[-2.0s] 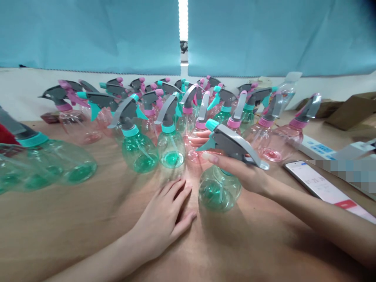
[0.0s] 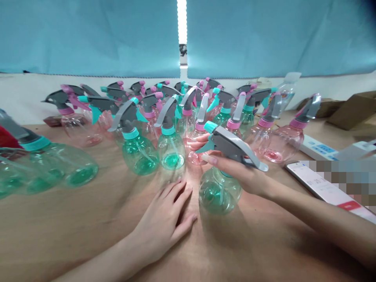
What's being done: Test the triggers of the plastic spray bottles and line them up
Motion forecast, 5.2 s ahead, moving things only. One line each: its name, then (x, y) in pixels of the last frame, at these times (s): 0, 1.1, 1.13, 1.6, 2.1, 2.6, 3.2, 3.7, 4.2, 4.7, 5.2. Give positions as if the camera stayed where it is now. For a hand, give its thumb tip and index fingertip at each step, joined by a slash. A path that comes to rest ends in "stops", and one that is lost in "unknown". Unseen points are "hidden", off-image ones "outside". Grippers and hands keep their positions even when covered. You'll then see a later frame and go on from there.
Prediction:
right hand: (206, 159)/(200, 151) (206, 158)/(198, 146) (205, 158)/(198, 145) (203, 160)/(195, 145) (202, 161)/(199, 146) (202, 161)/(199, 145) (203, 158)/(199, 145) (203, 159)/(198, 144) (203, 158)/(200, 147) (205, 157)/(209, 158) (203, 161)/(199, 145)

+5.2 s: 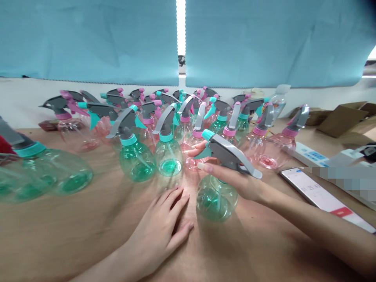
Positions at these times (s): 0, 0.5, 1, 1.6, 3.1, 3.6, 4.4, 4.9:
light green spray bottle: (219, 184) (218, 184) (218, 184) (218, 184) (222, 187) (203, 195) (77, 205) (78, 185)
left hand: (189, 222)/(191, 197) (189, 222)/(191, 197) (189, 221)/(191, 197) (190, 221)/(191, 197) (190, 222)/(191, 197) (189, 228)/(186, 189) (86, 233)/(71, 193) (73, 225)/(75, 203)
right hand: (200, 168)/(197, 153) (201, 167)/(195, 156) (201, 167)/(195, 157) (202, 167)/(198, 152) (204, 169)/(213, 166) (185, 178)/(182, 158) (27, 217)/(52, 189) (50, 182)/(73, 168)

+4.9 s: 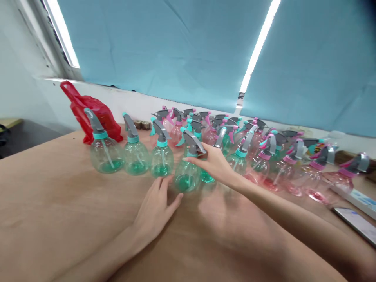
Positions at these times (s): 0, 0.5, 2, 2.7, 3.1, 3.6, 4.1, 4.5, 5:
light green spray bottle: (188, 167) (187, 159) (189, 152) stops
green spray bottle: (210, 166) (210, 166) (213, 160) (233, 203) (273, 208) (292, 207) (308, 197) stops
left hand: (179, 193)/(177, 179) (184, 202)/(187, 193) (184, 197)/(186, 192) (243, 236)/(233, 188) (286, 248)/(267, 195) (294, 243)/(280, 188) (253, 226)/(247, 196) stops
right hand: (186, 159)/(190, 154) (183, 150)/(189, 149) (208, 157)/(214, 153) (261, 222)/(243, 200) (298, 216)/(278, 182) (301, 187)/(286, 173) (304, 176)/(298, 173) (307, 176)/(296, 180) (305, 183)/(298, 172)

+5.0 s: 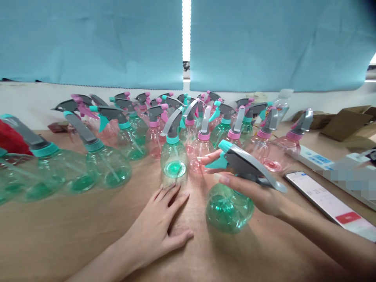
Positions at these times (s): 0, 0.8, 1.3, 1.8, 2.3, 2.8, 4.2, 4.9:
right hand: (218, 179)/(212, 165) (216, 180)/(207, 158) (216, 182)/(208, 158) (214, 183)/(207, 154) (216, 180)/(217, 177) (214, 180)/(212, 173) (218, 182)/(222, 182) (216, 186)/(208, 164)

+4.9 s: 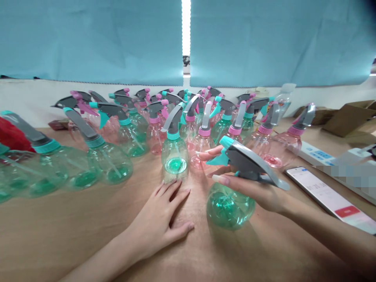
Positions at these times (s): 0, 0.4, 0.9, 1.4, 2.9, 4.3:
right hand: (216, 181)/(208, 159) (215, 178)/(205, 156) (216, 179)/(205, 156) (217, 178)/(203, 153) (217, 174)/(222, 174) (218, 176)/(217, 170)

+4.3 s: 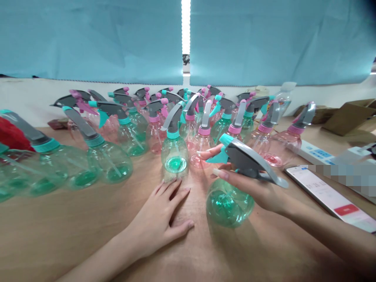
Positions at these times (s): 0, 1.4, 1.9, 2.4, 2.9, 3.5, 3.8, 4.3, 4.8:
right hand: (217, 175)/(217, 168) (217, 177)/(209, 159) (216, 175)/(208, 156) (217, 173)/(209, 151) (220, 174)/(215, 171) (217, 174)/(210, 154) (218, 173)/(211, 156) (217, 174)/(214, 165) (218, 172)/(211, 156)

